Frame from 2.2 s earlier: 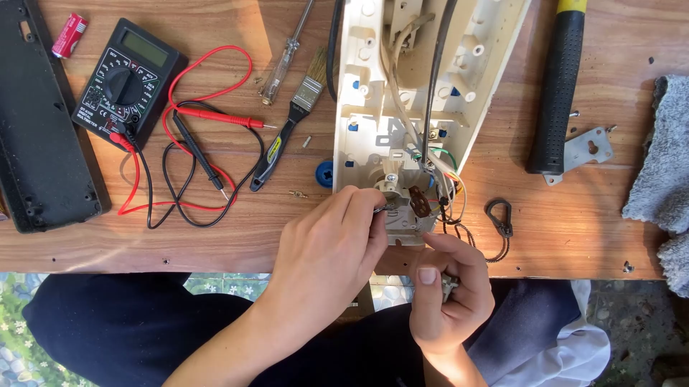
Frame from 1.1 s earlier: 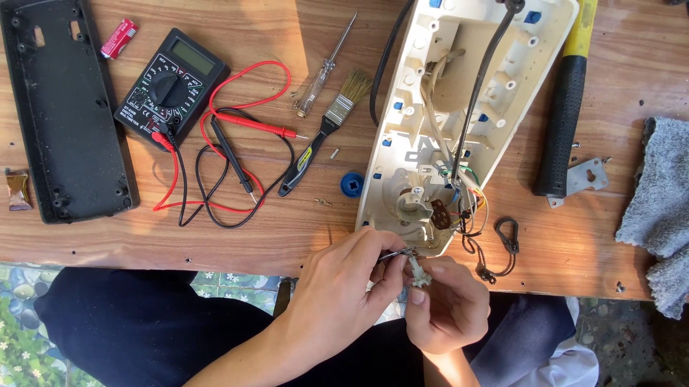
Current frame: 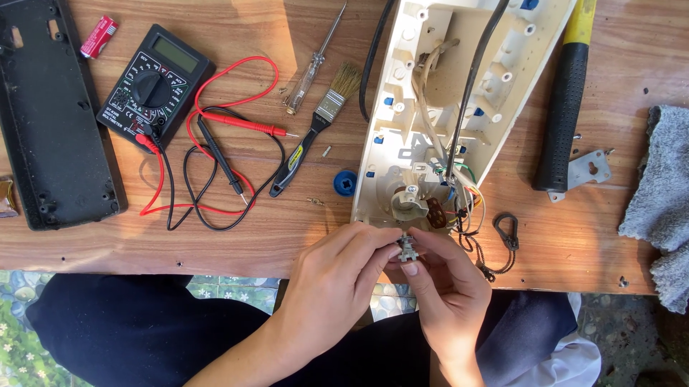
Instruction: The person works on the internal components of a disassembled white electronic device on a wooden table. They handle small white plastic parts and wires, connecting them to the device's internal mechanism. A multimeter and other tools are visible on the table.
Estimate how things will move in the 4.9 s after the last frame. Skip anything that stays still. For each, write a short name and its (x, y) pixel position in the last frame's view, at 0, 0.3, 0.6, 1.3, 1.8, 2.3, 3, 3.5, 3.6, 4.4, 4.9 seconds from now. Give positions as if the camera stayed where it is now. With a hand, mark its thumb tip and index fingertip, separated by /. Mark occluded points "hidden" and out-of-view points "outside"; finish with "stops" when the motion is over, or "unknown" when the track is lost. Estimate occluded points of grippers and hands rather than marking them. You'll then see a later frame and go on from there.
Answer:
small white plastic switch rotor: (407, 249) (409, 230) (406, 221) (408, 221) (407, 219) (408, 218) (414, 219) (407, 222) (406, 222) (411, 224) (414, 224)
small metal ring plate: (401, 240) (402, 224) (403, 209) (407, 208) (405, 204) (406, 204) (405, 207) (403, 208) (402, 209) (409, 209) (412, 208)
left hand: (393, 249)/(399, 234) (391, 236)/(402, 212) (392, 220)/(395, 212) (386, 233)/(399, 211) (382, 227)/(394, 203) (392, 232)/(391, 167) (385, 207)/(386, 195) (377, 237)/(378, 229) (380, 232)/(375, 220) (393, 234)/(383, 209) (391, 226)/(386, 217)
right hand: (409, 264)/(415, 235) (408, 245)/(422, 221) (406, 236)/(418, 213) (412, 235)/(419, 213) (408, 236)/(420, 221) (413, 235)/(420, 220) (414, 233)/(423, 220) (412, 233)/(420, 223) (412, 233)/(421, 222) (417, 237)/(426, 226) (420, 237)/(427, 227)

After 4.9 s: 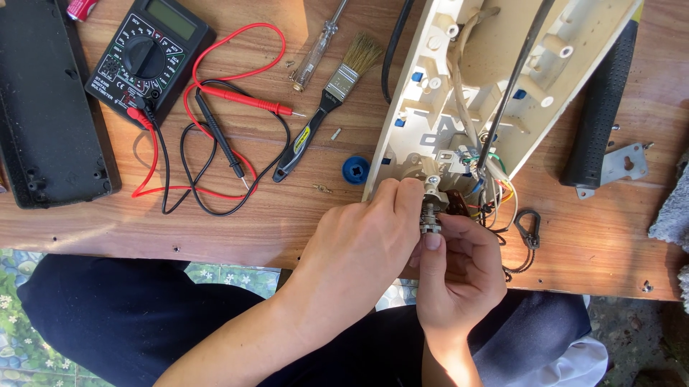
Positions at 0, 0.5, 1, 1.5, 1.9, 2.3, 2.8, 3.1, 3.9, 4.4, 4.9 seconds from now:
small white plastic switch rotor: (430, 219) (428, 220) (428, 220) (428, 222) (426, 249) (420, 255) (432, 280) (414, 277) (436, 290) (458, 294) (483, 316)
small metal ring plate: (430, 202) (428, 203) (426, 202) (425, 201) (416, 235) (411, 242) (405, 256) (399, 255) (428, 269) (418, 224) (422, 195)
left hand: (404, 221)/(400, 211) (397, 211)/(403, 210) (407, 196)/(399, 210) (392, 219)/(408, 192) (400, 243)/(397, 234) (399, 251)/(395, 243) (393, 261)/(390, 255) (388, 264)/(386, 254) (414, 280)/(411, 272) (401, 230)/(398, 237) (406, 200)/(403, 197)
right hand: (436, 234)/(444, 223) (434, 234)/(443, 224) (433, 234)/(441, 225) (431, 234)/(439, 225) (435, 262)/(441, 248) (426, 267)/(433, 252) (435, 294)/(443, 281) (419, 289)/(427, 277) (440, 302)/(451, 293) (461, 303)/(476, 299) (488, 326)/(502, 320)

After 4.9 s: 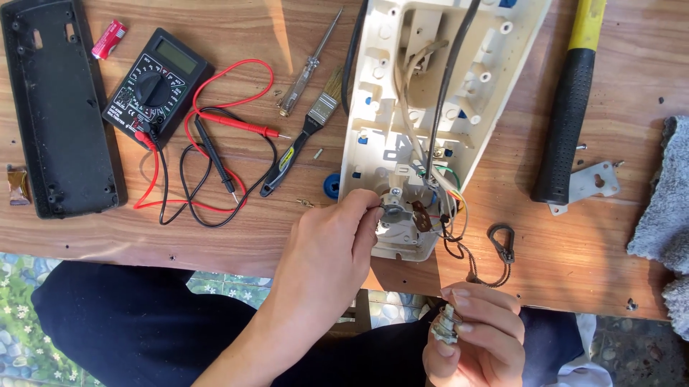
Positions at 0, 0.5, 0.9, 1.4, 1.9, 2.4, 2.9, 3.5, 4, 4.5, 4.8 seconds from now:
small white plastic switch rotor: (446, 325) (443, 325) (436, 324) (438, 324) (436, 319) (441, 315) (442, 313) (438, 311) stops
small metal ring plate: (392, 210) (391, 209) (391, 209) (391, 210) (393, 209) (395, 209) (389, 211) (382, 229) (381, 244) (364, 242) (385, 229)
left hand: (376, 214)/(376, 211) (377, 213)/(365, 217) (380, 213)/(365, 222) (378, 213)/(363, 224) (379, 215)/(379, 197) (372, 222)/(384, 206) (372, 221)/(375, 205) (361, 226)/(376, 221) (389, 257)/(387, 258) (354, 253)/(346, 266) (371, 240)/(374, 233)
right hand: (449, 333)/(465, 329) (446, 334)/(463, 329) (439, 335)/(455, 328) (440, 339)/(457, 328) (439, 329)/(456, 324) (448, 324)/(462, 318) (448, 322)/(463, 315) (442, 325)/(454, 315) stops

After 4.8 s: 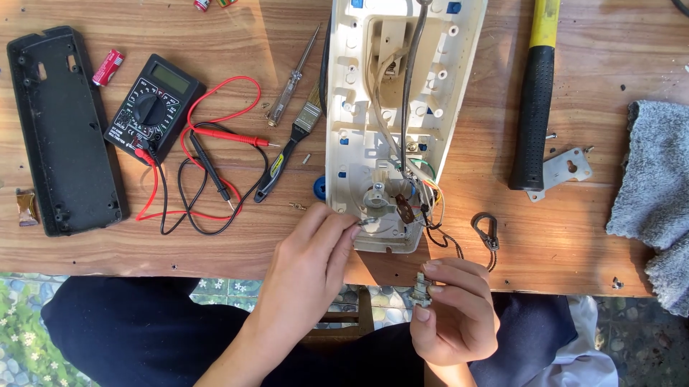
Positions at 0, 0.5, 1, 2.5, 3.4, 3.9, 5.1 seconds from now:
small metal ring plate: (367, 221) (374, 203) (379, 202) (376, 202) (374, 202) (371, 207) (375, 197)
left hand: (354, 232)/(357, 226) (365, 211)/(347, 229) (366, 212)/(358, 211) (339, 223)/(351, 220) (325, 227)/(354, 212) (321, 238)/(353, 196) (365, 208)/(357, 207)

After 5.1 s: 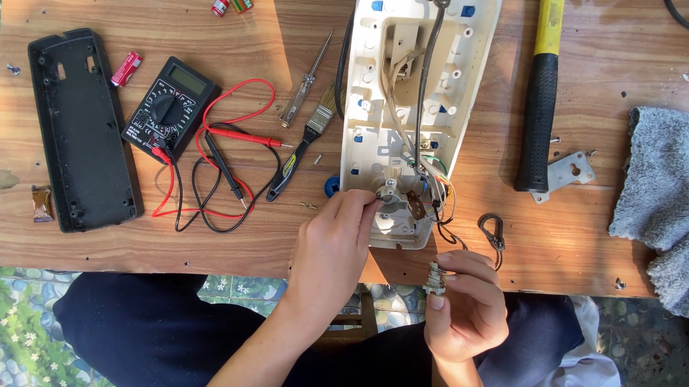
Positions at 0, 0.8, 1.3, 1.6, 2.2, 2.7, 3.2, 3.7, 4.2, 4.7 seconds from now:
left hand: (376, 207)/(368, 206) (370, 206)/(366, 211) (376, 202)/(365, 209) (379, 204)/(369, 207) (371, 205)/(380, 194) (374, 204)/(370, 206) (377, 201)/(370, 199) (374, 199)/(369, 199) (375, 203)/(359, 218) (374, 202)/(357, 220)

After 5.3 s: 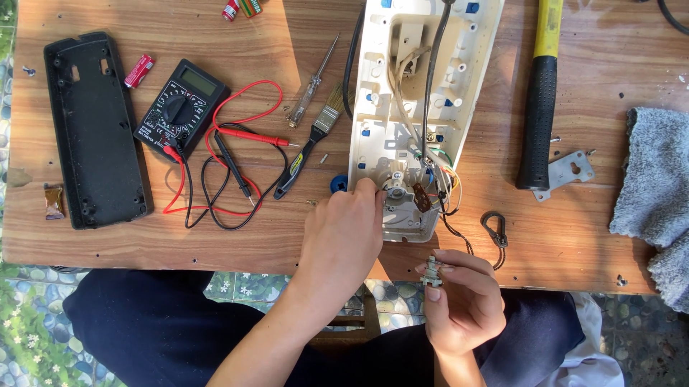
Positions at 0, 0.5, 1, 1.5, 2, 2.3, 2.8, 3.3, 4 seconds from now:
small white plastic switch rotor: (432, 272) (432, 273) (434, 272) (428, 271) (426, 270) (427, 270) (422, 281) (402, 288) (407, 280)
small metal ring plate: (395, 192) (396, 191) (393, 192) (394, 192) (394, 192) (395, 193) (405, 264) (378, 266) (372, 277)
left hand: (380, 197)/(367, 209) (379, 192)/(363, 205) (377, 194)/(359, 206) (378, 196)/(362, 211) (379, 196)/(361, 211) (382, 201)/(367, 212) (386, 266)/(386, 262) (366, 270)/(363, 266) (351, 270)/(367, 278)
right hand: (434, 285)/(446, 273) (433, 285)/(446, 274) (434, 283)/(448, 272) (428, 282)/(441, 271) (427, 281)/(439, 272) (429, 281)/(441, 271) (429, 291)/(433, 277) (408, 297)/(413, 282) (411, 288)/(415, 274)

